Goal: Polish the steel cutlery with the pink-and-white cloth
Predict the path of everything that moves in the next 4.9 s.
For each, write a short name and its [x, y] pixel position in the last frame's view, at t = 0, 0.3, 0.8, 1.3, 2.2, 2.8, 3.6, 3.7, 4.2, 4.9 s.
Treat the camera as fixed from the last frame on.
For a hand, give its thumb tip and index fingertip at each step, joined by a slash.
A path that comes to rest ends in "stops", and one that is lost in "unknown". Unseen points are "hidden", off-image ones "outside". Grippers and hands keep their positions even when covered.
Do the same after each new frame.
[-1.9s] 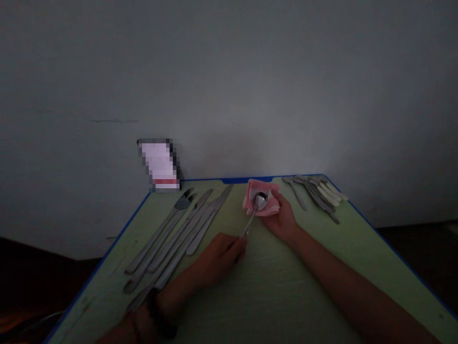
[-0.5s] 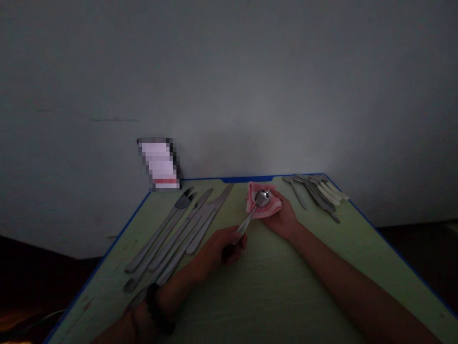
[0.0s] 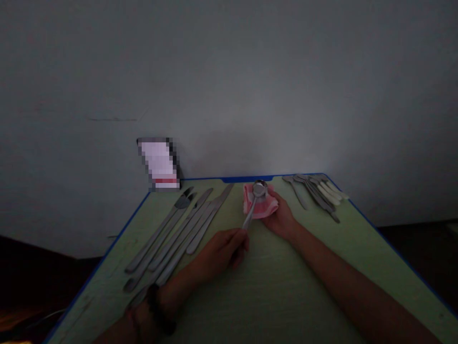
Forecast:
left hand: [246, 232]/[247, 253] [248, 232]/[245, 256] [249, 235]/[245, 258] [250, 236]/[245, 259] [250, 236]/[244, 261] [251, 237]/[244, 261] [251, 237]/[245, 261] [250, 237]/[245, 261] [250, 238]/[243, 263] [243, 230]/[235, 253]

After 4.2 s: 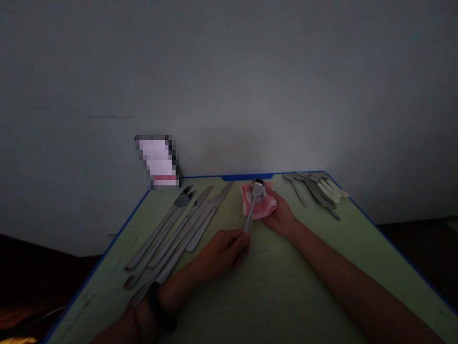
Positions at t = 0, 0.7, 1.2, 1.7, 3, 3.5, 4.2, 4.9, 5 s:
pink-and-white cloth: [258, 201] [264, 192] [254, 203] [256, 199] [255, 202] [261, 196] [259, 199] stops
left hand: [250, 235]/[243, 260] [243, 227]/[235, 250] [247, 240]/[236, 260] [245, 230]/[237, 254] [247, 234]/[238, 254] [246, 228]/[239, 255] [247, 230]/[241, 250] stops
right hand: [264, 188]/[257, 185] [271, 187]/[267, 182] [258, 193]/[256, 196] [264, 188]/[260, 188] [263, 187]/[251, 192] [268, 185]/[261, 187] [259, 195]/[256, 194] [255, 197]/[254, 201] [255, 196]/[254, 201]

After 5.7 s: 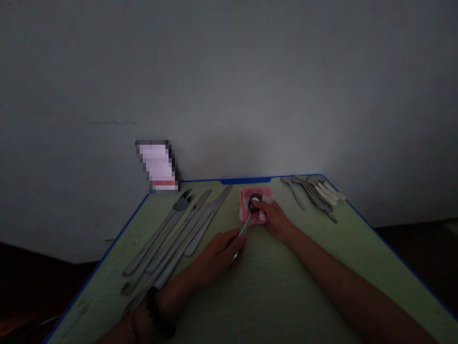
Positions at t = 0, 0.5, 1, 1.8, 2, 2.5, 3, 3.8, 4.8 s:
right hand: [253, 202]/[253, 205] [253, 203]/[252, 204] [252, 203]/[252, 204] [253, 204]/[253, 206] [253, 203]/[252, 205] [253, 203]/[253, 204] [257, 196]/[255, 192] [255, 200]/[261, 189] [256, 203]/[255, 193]

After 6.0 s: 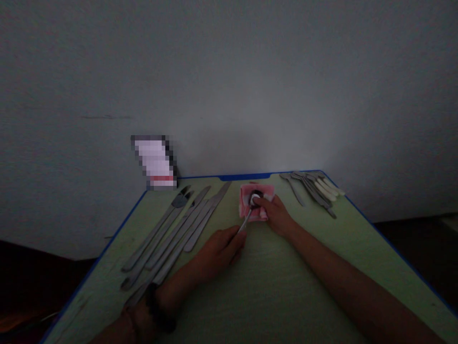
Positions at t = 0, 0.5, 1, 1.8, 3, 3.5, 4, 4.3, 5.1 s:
pink-and-white cloth: [256, 203] [255, 198] [248, 208] [256, 199] [259, 204] [249, 214] [256, 203] [257, 201] [253, 206]
left hand: [247, 234]/[241, 251] [243, 227]/[238, 248] [246, 237]/[241, 248] [242, 232]/[239, 249] [247, 238]/[237, 260] [238, 242]/[241, 243] [242, 254]/[236, 259] [240, 231]/[228, 258] [245, 241]/[236, 260]
right hand: [255, 199]/[253, 196] [273, 182]/[252, 190] [251, 202]/[247, 196] [258, 192]/[254, 189] [262, 187]/[253, 195] [251, 198]/[241, 208] [265, 185]/[255, 189] [270, 186]/[257, 188] [252, 195]/[249, 193]

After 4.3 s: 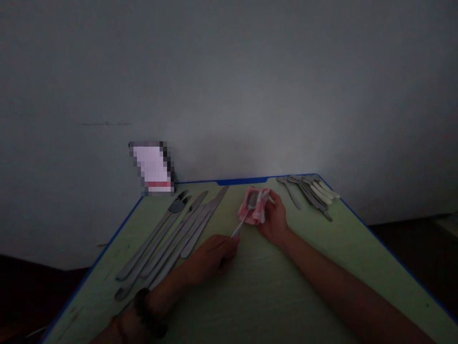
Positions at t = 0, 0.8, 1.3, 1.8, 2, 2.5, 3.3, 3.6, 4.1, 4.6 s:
steel spoon: [240, 225] [241, 225] [243, 220] [244, 211] [244, 211] [246, 210] [237, 230] [228, 218] [233, 218] [247, 229]
pink-and-white cloth: [254, 205] [251, 210] [253, 207] [250, 211] [250, 212] [252, 211] [251, 236] [262, 227] [263, 227] [260, 231]
left hand: [237, 236]/[226, 263] [243, 246]/[233, 266] [239, 237]/[242, 244] [239, 231]/[237, 242] [237, 229]/[237, 236] [237, 229]/[236, 235] [226, 218]/[223, 212] [211, 211]/[210, 208] [198, 210]/[214, 204] [224, 218]/[228, 205]
right hand: [267, 190]/[254, 192] [250, 199]/[246, 197] [256, 192]/[251, 194] [250, 199]/[242, 202] [251, 197]/[242, 201] [250, 197]/[245, 202] [236, 235]/[235, 239] [251, 217]/[245, 225] [251, 218]/[247, 226] [248, 223]/[246, 231]

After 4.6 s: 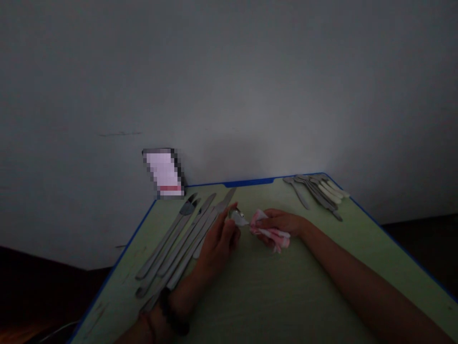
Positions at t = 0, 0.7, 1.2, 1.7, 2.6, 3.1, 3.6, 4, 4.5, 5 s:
steel spoon: [257, 229] [258, 229] [243, 221] [241, 220] [229, 217] [249, 224] [250, 228] [250, 224] [247, 220] [246, 221]
pink-and-white cloth: [270, 231] [268, 232] [267, 231] [266, 231] [262, 199] [258, 199] [257, 209] [258, 201] stops
left hand: [234, 219]/[237, 206] [238, 221]/[235, 207] [227, 216]/[210, 198] [233, 219]/[237, 218] [236, 219]/[242, 230] [251, 233]/[254, 242] [252, 235]/[257, 239] [253, 235]/[258, 231] [249, 229]/[255, 226] [250, 233]/[254, 229]
right hand: [257, 223]/[255, 231] [254, 225]/[251, 234] [255, 222]/[251, 230] [255, 223]/[252, 230] [271, 185]/[260, 187] [266, 189]/[254, 190] [258, 205]/[256, 196] [261, 197]/[260, 192] [262, 196]/[258, 191] [264, 193]/[258, 195]

